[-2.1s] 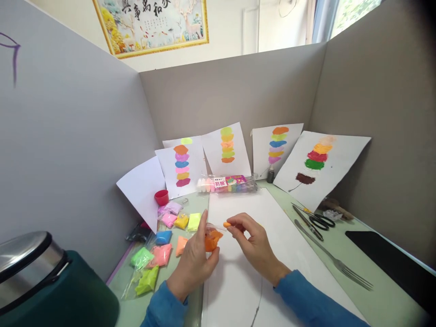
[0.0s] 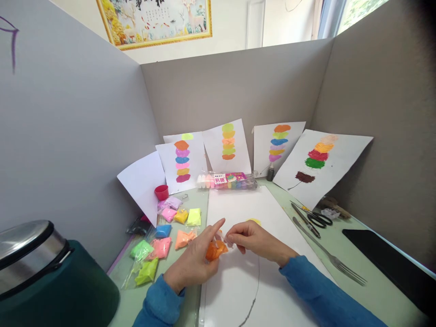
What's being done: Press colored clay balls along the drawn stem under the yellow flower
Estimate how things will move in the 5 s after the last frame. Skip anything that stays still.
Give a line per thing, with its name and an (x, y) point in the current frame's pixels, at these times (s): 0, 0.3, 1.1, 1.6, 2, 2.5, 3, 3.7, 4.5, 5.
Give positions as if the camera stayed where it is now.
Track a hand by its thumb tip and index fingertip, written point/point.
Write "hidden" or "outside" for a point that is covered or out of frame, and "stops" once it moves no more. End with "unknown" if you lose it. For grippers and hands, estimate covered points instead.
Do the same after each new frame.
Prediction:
bag of orange clay: (216, 249) (217, 253) (208, 234) (212, 235) (213, 235) (206, 232) (206, 233) (207, 236) (212, 236) (210, 235)
small piece of orange clay: hidden hidden hidden hidden hidden hidden (220, 234) (225, 224) hidden hidden
left hand: (213, 259)/(225, 220) (215, 263)/(228, 224) (215, 236)/(213, 250) (224, 245)/(215, 215) (214, 239)/(217, 217) (211, 235)/(211, 215) (209, 236)/(210, 216) (213, 237)/(211, 220) (214, 240)/(217, 220) (215, 238)/(214, 219)
right hand: (229, 237)/(229, 247) (231, 243)/(231, 249) (221, 236)/(221, 240) (226, 231)/(227, 236) (225, 226)/(225, 233) (225, 233)/(222, 236) (230, 226)/(225, 227) (227, 224)/(226, 226) (225, 231)/(216, 231) (224, 231)/(214, 231)

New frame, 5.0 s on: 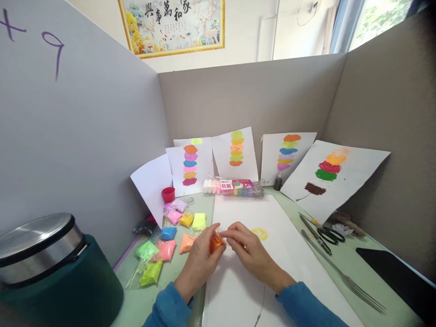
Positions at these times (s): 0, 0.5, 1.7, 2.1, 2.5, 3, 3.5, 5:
bag of orange clay: (217, 242) (220, 252) (192, 250) (185, 252) (174, 256) stops
left hand: (221, 244)/(220, 225) (222, 237)/(223, 244) (191, 227)/(192, 232) (179, 226)/(178, 221) (222, 260)/(220, 259) (220, 260)/(219, 261) (220, 260)/(219, 261) (192, 217)/(187, 214)
right hand: (231, 238)/(220, 237) (228, 238)/(228, 245) (238, 230)/(234, 234) (237, 250)/(228, 247) (234, 252)/(226, 247) (235, 252)/(230, 253) (239, 251)/(227, 249) (237, 233)/(243, 249)

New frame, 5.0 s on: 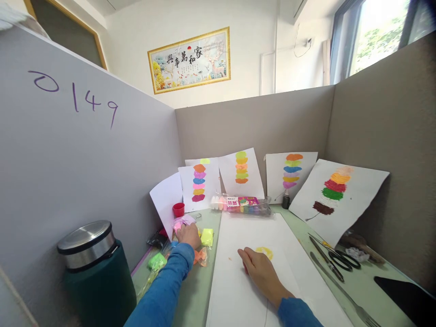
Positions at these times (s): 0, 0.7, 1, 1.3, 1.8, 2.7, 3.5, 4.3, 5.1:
bag of golden yellow clay: hidden (210, 235) (212, 235) (216, 238) (216, 238) (233, 252) (234, 253) (238, 252) (234, 256)
bag of pale neon yellow clay: (207, 237) (225, 243) (223, 237) (224, 238) (224, 237) (200, 240) stops
left hand: (200, 232)/(195, 229) (212, 241)/(210, 229) (215, 241)/(212, 228) (222, 244)/(219, 232) (222, 242)/(219, 233) (228, 257)/(237, 243) (228, 261)/(237, 241) (235, 254)/(233, 266) (239, 269)/(238, 243)
right hand: (241, 250)/(248, 267) (240, 254)/(237, 255) (234, 260)/(228, 252) (233, 264)/(229, 251) (236, 251)/(229, 239) (245, 246)/(244, 255) (244, 251)/(247, 258) (240, 259)/(244, 268) (245, 254)/(248, 258)

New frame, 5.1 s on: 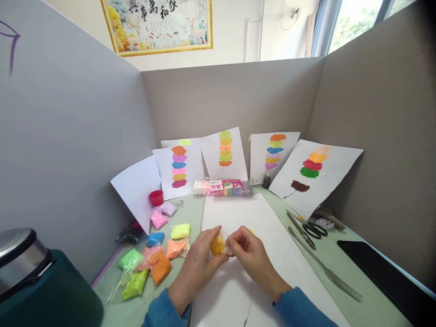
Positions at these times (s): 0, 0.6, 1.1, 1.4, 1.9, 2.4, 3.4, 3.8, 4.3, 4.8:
left hand: (223, 256)/(223, 229) (220, 255)/(228, 236) (216, 252)/(221, 246) (215, 254)/(221, 246) (217, 252)/(223, 243) (213, 256)/(227, 240) (219, 254)/(226, 241) (221, 251)/(224, 241) (221, 245)/(228, 248) (228, 255)/(225, 247)
right hand: (230, 240)/(234, 244) (229, 244)/(225, 251) (228, 245)/(228, 254) (228, 249)/(228, 258) (227, 249)/(229, 261) (229, 252)/(232, 258) (231, 254)/(231, 257) (230, 246)/(227, 251) (229, 251)/(227, 258) (232, 250)/(223, 249)

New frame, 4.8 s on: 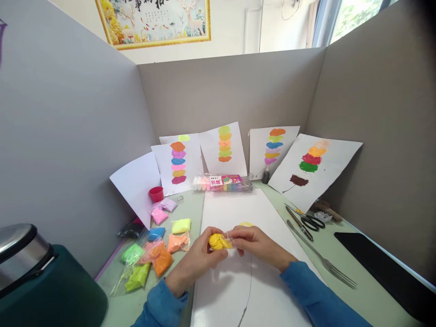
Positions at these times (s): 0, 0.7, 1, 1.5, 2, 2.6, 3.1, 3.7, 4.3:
bag of golden yellow clay: (219, 242) (219, 243) (221, 245) (220, 246) (218, 244) (218, 240) (218, 239) (213, 240) (186, 217)
small piece of yellow clay: hidden hidden hidden hidden hidden (232, 233) (234, 229) (238, 224) hidden
left hand: (228, 247)/(225, 239) (226, 243)/(224, 245) (226, 250)/(228, 244) (220, 239)/(226, 243) (220, 235)/(222, 241) (222, 235)/(224, 237) (220, 235)/(223, 237) (222, 237)/(221, 236) (192, 209)/(192, 212)
right hand: (232, 242)/(223, 241) (230, 248)/(224, 246) (233, 243)/(235, 250) (230, 242)/(226, 243) (230, 241)/(229, 243) (231, 234)/(227, 236) (238, 227)/(231, 226) (239, 224)/(241, 225) (240, 220)/(240, 230)

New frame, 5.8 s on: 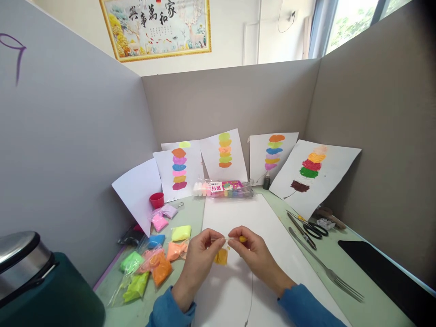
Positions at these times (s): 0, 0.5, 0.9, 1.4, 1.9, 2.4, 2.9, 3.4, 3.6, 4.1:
bag of golden yellow clay: (221, 256) (227, 260) (227, 254) (226, 263) (227, 256) (226, 257) (226, 263) (206, 230) (197, 228) (176, 223)
left hand: (224, 238)/(222, 244) (225, 243)/(226, 251) (223, 239)/(225, 242) (227, 244)/(226, 249) (225, 238)/(226, 247) (224, 243)/(224, 251) (227, 245)/(227, 253) (202, 224)/(208, 222) (181, 223)/(185, 217) (215, 224)/(235, 235)
right hand: (230, 239)/(231, 241) (231, 243)/(233, 249) (234, 238)/(236, 243) (232, 245)/(233, 248) (234, 238)/(236, 244) (233, 240)/(236, 247) (230, 241)/(234, 248) (236, 232)/(235, 229) (240, 228)/(237, 229) (228, 246)/(219, 236)

